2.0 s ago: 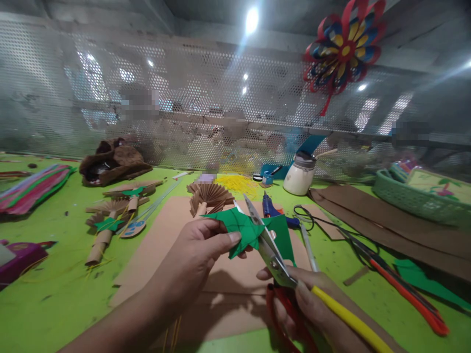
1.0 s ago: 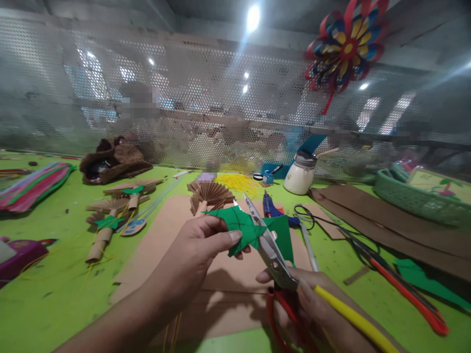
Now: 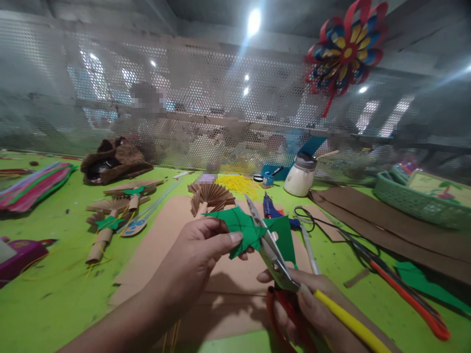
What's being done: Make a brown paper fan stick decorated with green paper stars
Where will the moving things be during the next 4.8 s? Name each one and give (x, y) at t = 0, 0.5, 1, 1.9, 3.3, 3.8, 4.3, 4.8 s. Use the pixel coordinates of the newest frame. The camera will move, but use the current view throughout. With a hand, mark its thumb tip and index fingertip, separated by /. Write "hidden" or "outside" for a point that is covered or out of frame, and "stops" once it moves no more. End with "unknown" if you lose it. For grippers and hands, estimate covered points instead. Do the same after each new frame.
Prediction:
scissors with yellow and red handles: (280, 269) (279, 269) (279, 270) (278, 269) (279, 270) (279, 271) (285, 253) (309, 238)
green paper star cutout: (245, 229) (245, 230) (245, 229) (245, 230) (245, 231) (245, 231) (245, 234) (252, 255)
left hand: (245, 235)/(245, 243) (245, 236)/(248, 243) (245, 235)/(249, 240) (244, 236)/(246, 245) (245, 238)/(246, 246) (245, 237)/(249, 242) (247, 240)/(244, 242) (257, 269)/(259, 267)
right hand: (293, 284)/(260, 280) (292, 282)/(259, 281) (289, 284)/(260, 281) (286, 284)/(258, 281) (291, 283)/(260, 283) (289, 282)/(260, 284) (288, 260)/(271, 260) (303, 253)/(287, 240)

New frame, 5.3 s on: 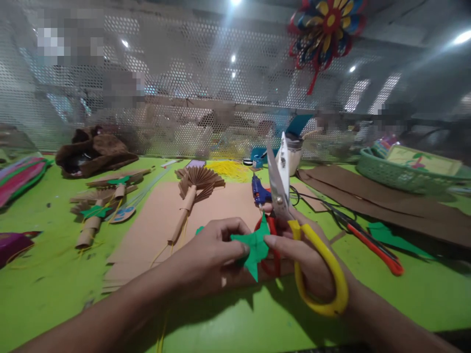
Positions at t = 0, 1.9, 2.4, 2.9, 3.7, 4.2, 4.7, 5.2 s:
scissors with yellow and red handles: (282, 207) hidden (261, 238) (259, 240) stops
green paper star cutout: (255, 246) (200, 174) (227, 190) stops
left hand: (254, 253)/(251, 242) (195, 183)/(196, 187) (223, 202)/(228, 202) (223, 202)/(226, 203) (221, 202)/(226, 205) stops

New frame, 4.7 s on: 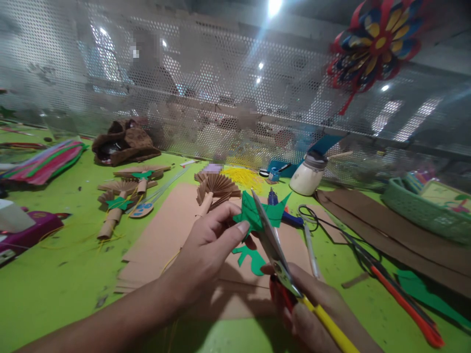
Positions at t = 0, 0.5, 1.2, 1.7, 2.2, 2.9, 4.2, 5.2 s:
left hand: (251, 225)/(255, 230) (250, 225)/(255, 231) (250, 225)/(254, 231) (249, 225)/(251, 231) (249, 225)/(253, 230) (246, 213)/(244, 230) (247, 220)/(246, 235) (250, 224)/(256, 234)
right hand: (291, 303)/(263, 282) (290, 301)/(264, 285) (288, 295)/(266, 289) (286, 294)/(264, 288) (285, 293)/(264, 287) (279, 294)/(261, 290) (290, 287)/(262, 282) unknown

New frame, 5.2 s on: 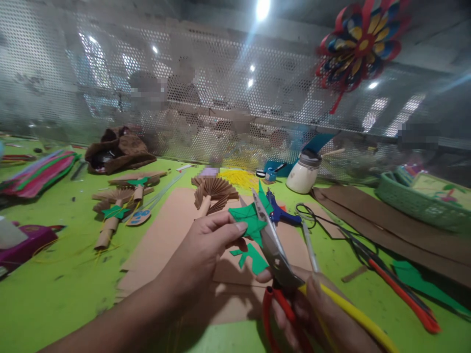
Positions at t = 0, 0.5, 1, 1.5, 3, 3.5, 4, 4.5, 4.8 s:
left hand: (248, 225)/(255, 234) (248, 227)/(255, 234) (248, 226)/(255, 230) (249, 227)/(254, 232) (256, 237)/(262, 246) stops

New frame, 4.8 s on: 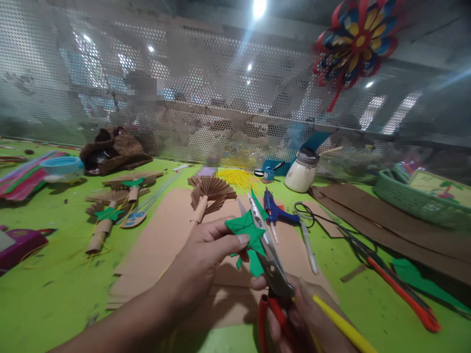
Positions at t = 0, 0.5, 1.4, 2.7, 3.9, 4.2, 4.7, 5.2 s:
scissors with yellow and red handles: (274, 274) (275, 273) (306, 239) (285, 261) (281, 273) stops
green paper star cutout: (247, 231) (247, 232) (264, 248) (224, 195) (239, 213) stops
left hand: (252, 238)/(258, 251) (252, 240)/(259, 251) (260, 253)/(262, 240) (221, 203)/(225, 209) (240, 222)/(242, 222) stops
right hand: (287, 282)/(250, 290) (288, 277)/(254, 291) (295, 264)/(282, 242) (282, 277)/(266, 265) (294, 306)/(263, 286) stops

